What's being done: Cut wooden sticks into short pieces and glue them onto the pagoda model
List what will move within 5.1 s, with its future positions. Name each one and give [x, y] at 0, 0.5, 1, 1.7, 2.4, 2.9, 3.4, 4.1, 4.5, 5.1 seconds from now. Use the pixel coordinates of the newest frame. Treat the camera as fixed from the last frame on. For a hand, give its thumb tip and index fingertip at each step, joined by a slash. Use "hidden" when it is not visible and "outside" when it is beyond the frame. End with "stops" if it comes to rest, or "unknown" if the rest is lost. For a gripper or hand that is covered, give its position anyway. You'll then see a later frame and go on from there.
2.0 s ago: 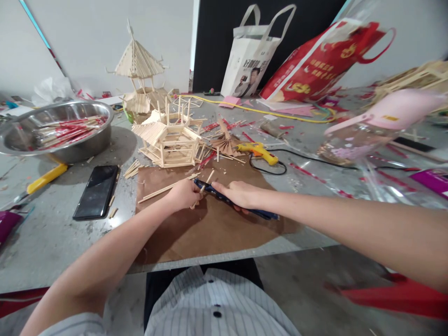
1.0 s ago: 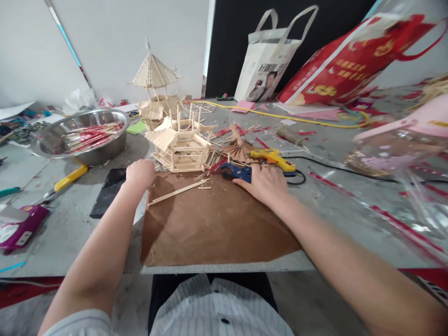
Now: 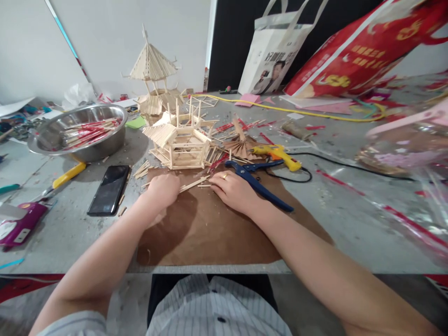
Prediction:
blue-handled cutter: [253, 179] [253, 179] [253, 179] [253, 179] [253, 179] [250, 174] [255, 176] [257, 170] [253, 175] [266, 207]
long wooden stick: [188, 185] [192, 182] [203, 182] [227, 173] [224, 175] [226, 172] [226, 171] [224, 171] [226, 173] [217, 180]
short wooden stick piece: hidden hidden hidden [214, 200] [214, 202] [214, 201] [213, 201] [214, 204] [216, 209] [204, 209]
left hand: [173, 188]/[174, 189] [180, 189]/[181, 192] [201, 187]/[200, 192] [222, 204]/[221, 207] [219, 207]/[216, 210] [219, 205]/[218, 209] [219, 205]/[219, 208] [222, 207]/[219, 214] [228, 214]/[223, 221] [212, 209]/[211, 212]
right hand: [213, 186]/[209, 184] [211, 186]/[211, 187] [211, 181]/[205, 177] [226, 178]/[227, 177] [219, 193]/[219, 190] [238, 179]/[244, 174] [263, 190]/[268, 190] [266, 197]/[252, 192] [252, 205]/[228, 184] [262, 222]/[264, 217]

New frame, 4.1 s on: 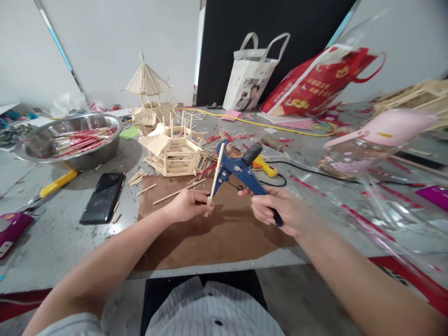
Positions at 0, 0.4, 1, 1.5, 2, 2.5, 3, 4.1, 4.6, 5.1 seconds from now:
blue-handled cutter: [243, 175] [240, 178] [252, 207] [234, 216] [233, 217] [233, 218] [232, 217] [230, 215] [231, 214] [242, 181]
long wooden stick: [216, 176] [217, 179] [208, 186] [209, 190] [210, 194] [209, 196] [210, 195] [210, 196] [203, 177] [203, 177]
short wooden stick piece: [207, 206] [209, 211] [198, 212] [198, 214] [198, 216] [198, 216] [198, 215] [198, 214] [197, 215] [194, 190]
left hand: [215, 209]/[213, 216] [221, 215]/[216, 222] [206, 212]/[205, 215] [203, 217]/[203, 219] [203, 218]/[203, 221] [203, 217]/[202, 220] [203, 218]/[202, 220] [204, 217]/[203, 219] [203, 219]/[202, 220] [201, 190]/[200, 192]
right hand: [251, 198]/[240, 194] [240, 205]/[220, 188] [249, 222]/[251, 218] [237, 231]/[242, 231] [242, 234]/[243, 234] [249, 234]/[243, 231] [250, 233]/[244, 231] [228, 227]/[234, 231] [226, 225]/[240, 232] [240, 188]/[255, 177]

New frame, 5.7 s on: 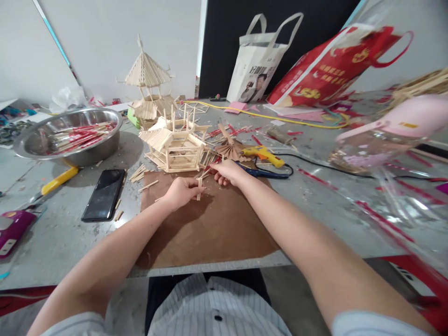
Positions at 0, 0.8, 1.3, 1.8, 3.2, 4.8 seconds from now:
blue-handled cutter: [251, 172] [251, 172] [251, 172] [251, 172] [251, 172] [258, 181]
long wooden stick: [206, 172] [204, 171] [207, 170] [210, 175] [213, 177] [204, 185]
left hand: [207, 189]/[206, 192] [208, 192]/[204, 200] [151, 172]/[151, 176] unknown
right hand: [209, 165]/[210, 174] [205, 164]/[204, 169] [212, 160]/[211, 164] [215, 168]/[216, 171] [210, 180]/[207, 182] [262, 196]/[257, 173]

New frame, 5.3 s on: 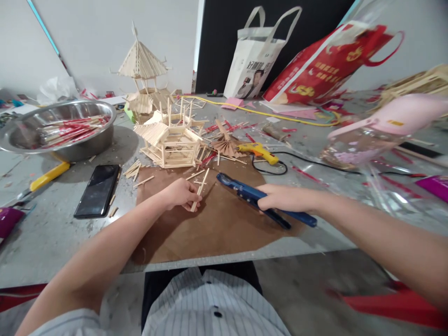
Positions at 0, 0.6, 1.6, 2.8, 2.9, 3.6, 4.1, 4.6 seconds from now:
blue-handled cutter: [253, 196] [237, 209] [233, 208] [230, 206] [230, 206] [240, 187] [235, 173] [242, 176]
long wooden stick: [202, 187] [206, 193] [206, 194] [206, 195] [206, 195] hidden hidden hidden
short wooden stick piece: [195, 201] [197, 206] [197, 207] [197, 206] [197, 206] [187, 186] hidden hidden
left hand: [204, 200]/[202, 204] [204, 209]/[203, 213] [204, 209]/[203, 213] [204, 208]/[202, 212] [204, 209]/[202, 212] [188, 194]/[186, 200] [143, 171]/[144, 171] [151, 165]/[148, 169]
right hand: [263, 208]/[260, 208] [244, 221]/[241, 219] [227, 219]/[232, 219] [217, 212]/[230, 215] [217, 213]/[230, 215] [228, 193]/[238, 189] [229, 180]/[241, 166] [177, 185]/[177, 184]

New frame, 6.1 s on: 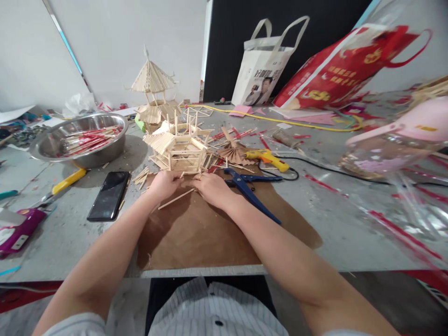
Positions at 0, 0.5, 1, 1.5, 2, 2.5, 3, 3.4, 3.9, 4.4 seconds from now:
long wooden stick: [182, 196] [188, 176] [211, 152] [199, 164] [200, 164] [196, 164] [220, 171] [229, 174] [224, 174] [211, 167]
short wooden stick piece: hidden hidden [194, 184] [195, 187] [195, 188] [195, 188] [205, 192] stops
left hand: [183, 180]/[180, 187] [174, 164]/[173, 167] [199, 185]/[197, 192] [199, 191]/[196, 197] [199, 191]/[196, 196] [198, 189]/[196, 195] [206, 197]/[205, 202] [202, 197]/[205, 202] [208, 200]/[209, 204] [207, 196]/[205, 203]
right hand: [195, 186]/[192, 186] [201, 173]/[199, 175] [202, 166]/[203, 169] [195, 177]/[197, 179] [194, 180]/[197, 181] [220, 187]/[216, 187] [211, 189]/[204, 182] [214, 187]/[208, 188] [212, 189]/[203, 187] [234, 190]/[237, 184]

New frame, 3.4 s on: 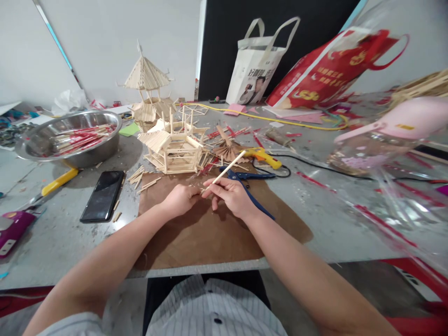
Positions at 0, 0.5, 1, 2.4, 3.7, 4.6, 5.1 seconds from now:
blue-handled cutter: [244, 180] [244, 180] [234, 181] [253, 177] [254, 193] [235, 222] [236, 222]
long wooden stick: [224, 172] [220, 172] [207, 165] [202, 166] [208, 179] [212, 198] [213, 199]
short wooden stick piece: [201, 190] [200, 191] [200, 191] [199, 194] [198, 207] [199, 216] [199, 217]
left hand: [198, 196]/[201, 201] [204, 198]/[205, 202] [203, 194]/[201, 201] [209, 195]/[205, 201] [208, 207]/[206, 210] [207, 219]/[204, 223] [206, 220]/[203, 223]
right hand: [210, 186]/[204, 186] [207, 188]/[199, 186] [229, 188]/[232, 182] [263, 200]/[270, 201] [257, 213]/[251, 207] [243, 242]/[244, 237] [248, 243]/[246, 238]

